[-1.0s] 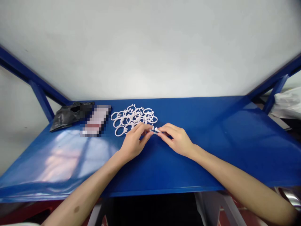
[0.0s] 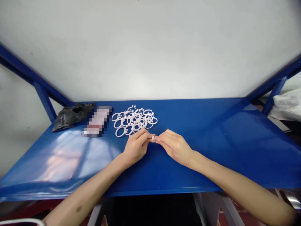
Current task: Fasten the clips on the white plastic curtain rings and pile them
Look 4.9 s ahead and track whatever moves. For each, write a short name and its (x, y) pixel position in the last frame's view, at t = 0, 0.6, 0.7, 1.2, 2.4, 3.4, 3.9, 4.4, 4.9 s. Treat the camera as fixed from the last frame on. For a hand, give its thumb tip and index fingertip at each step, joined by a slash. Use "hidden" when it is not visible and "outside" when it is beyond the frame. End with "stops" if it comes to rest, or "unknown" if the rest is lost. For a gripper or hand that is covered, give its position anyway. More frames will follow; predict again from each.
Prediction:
white plastic curtain ring: (154, 139) (187, 119) (188, 117) stops
white plastic curtain ring: hidden hidden hidden hidden (156, 138) (189, 121) stops
white plastic curtain ring: hidden hidden hidden hidden hidden (158, 133) (155, 136) (155, 140) (171, 124)
left hand: (150, 136)/(154, 140) (137, 121)/(136, 119) (136, 121)/(136, 120) (142, 127)/(145, 126) (152, 134)/(153, 137) (156, 141)/(157, 142) (152, 134)/(152, 136) (151, 137)/(151, 142) (148, 129)/(146, 124)
right hand: (158, 141)/(156, 145) (186, 115)/(185, 115) (191, 114)/(190, 114) (164, 128)/(164, 124) (159, 138)/(156, 138) (159, 138)/(157, 132) (160, 138)/(155, 135) (160, 142)/(153, 140) (173, 122)/(168, 118)

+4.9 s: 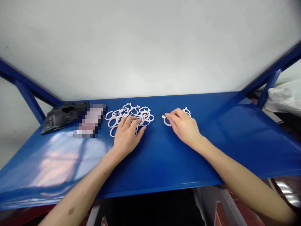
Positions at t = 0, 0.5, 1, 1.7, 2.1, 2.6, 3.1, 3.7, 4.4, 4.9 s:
white plastic curtain ring: (168, 121) (174, 118) (180, 116) (180, 116) (180, 116) (180, 116) (180, 116) (180, 116) hidden hidden
white plastic curtain ring: hidden hidden (155, 127) (152, 137) (177, 113) (181, 113) (181, 113) (181, 113) hidden hidden
white plastic curtain ring: hidden hidden hidden hidden hidden hidden (155, 127) (152, 136) (181, 112) (180, 112)
left hand: (145, 126)/(143, 121) (144, 127)/(145, 127) (150, 133)/(152, 131) (149, 133)/(149, 137) (146, 126)/(143, 125) (145, 126)/(145, 128) (152, 135)/(154, 134) (148, 134)/(150, 139) (147, 129)/(147, 128) (152, 134)/(155, 134)
right hand: (170, 118)/(165, 115) (173, 113)/(173, 108) (161, 128)/(159, 122) (157, 139)/(153, 139) (178, 110)/(176, 110) (162, 124)/(159, 119) (160, 129)/(158, 126) (158, 138)/(150, 135) (182, 107)/(178, 104) (158, 128)/(157, 125)

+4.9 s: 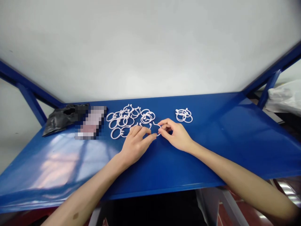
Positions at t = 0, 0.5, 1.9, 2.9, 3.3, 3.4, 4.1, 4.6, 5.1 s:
white plastic curtain ring: (155, 129) (154, 133) (176, 115) stops
white plastic curtain ring: hidden hidden hidden (154, 127) (155, 131) (155, 131) (136, 124) (152, 133) (155, 129)
white plastic curtain ring: hidden hidden hidden (155, 126) (155, 130) (155, 130) (149, 130) stops
left hand: (152, 135)/(156, 136) (149, 131)/(149, 135) (144, 112)/(143, 115) (146, 132)/(152, 133) (149, 136)/(153, 135) (151, 136)/(152, 135) (134, 120)/(136, 120) (148, 131)/(152, 131) (149, 130)/(148, 127)
right hand: (159, 130)/(158, 126) (158, 133)/(156, 133) (177, 109)/(176, 108) (159, 132)/(154, 126) (159, 132)/(155, 125) (159, 132)/(154, 125) (158, 132)/(154, 124) (158, 135)/(153, 134) (159, 134)/(155, 128)

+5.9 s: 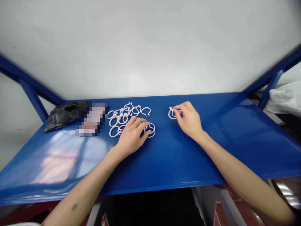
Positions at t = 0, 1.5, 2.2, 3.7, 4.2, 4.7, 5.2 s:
white plastic curtain ring: (173, 114) (178, 106) (178, 106) hidden hidden hidden hidden
white plastic curtain ring: (150, 128) (157, 125) (154, 132) (170, 106) stops
white plastic curtain ring: (150, 132) (146, 132) (149, 135) (155, 128) (155, 129) (154, 134) (167, 118)
left hand: (151, 130)/(152, 123) (144, 127)/(147, 127) (150, 129)/(151, 130) (151, 130)/(156, 127) (151, 129)/(154, 127) (149, 131)/(157, 131) (152, 128)/(153, 121)
right hand: (173, 112)/(170, 112) (163, 126)/(159, 121) (159, 131)/(156, 129) (160, 131)/(157, 124) (159, 131)/(157, 128) (158, 137)/(154, 137) (170, 115)/(166, 113)

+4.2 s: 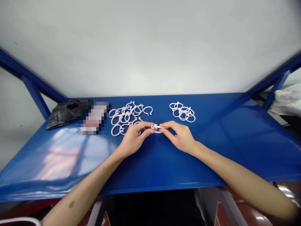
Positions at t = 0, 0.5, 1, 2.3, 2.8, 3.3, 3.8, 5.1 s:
white plastic curtain ring: (157, 129) (156, 134) (169, 118) (177, 114) stops
white plastic curtain ring: (148, 110) (148, 110) (148, 110) (152, 128) (158, 126) (156, 132) (163, 124) hidden
left hand: (153, 129)/(156, 127) (151, 131)/(159, 131) (154, 128)/(155, 121) (151, 123)/(152, 125) (153, 123)/(155, 121) (153, 128)/(156, 127) (153, 124)/(154, 119) (152, 124)/(153, 121)
right hand: (161, 131)/(159, 128) (160, 137)/(156, 137) (172, 115)/(168, 113) (160, 133)/(158, 129) (162, 129)/(163, 128) (161, 134)/(157, 134) (165, 122)/(161, 121) (161, 129)/(157, 122)

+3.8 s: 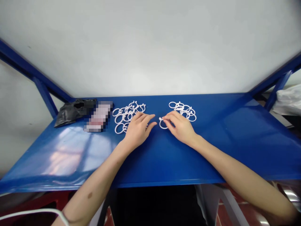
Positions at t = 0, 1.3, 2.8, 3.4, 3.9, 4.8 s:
white plastic curtain ring: hidden hidden (143, 130) (152, 127) (157, 127) (183, 110)
left hand: (154, 123)/(155, 118) (153, 122)/(154, 120) (143, 123)/(145, 122) (149, 122)/(151, 122) (154, 125)/(156, 126) (150, 125)/(149, 121)
right hand: (166, 121)/(162, 120) (162, 128)/(158, 120) (185, 105)/(186, 99) (158, 133)/(158, 126) (163, 128)/(156, 124) (180, 106)/(177, 106)

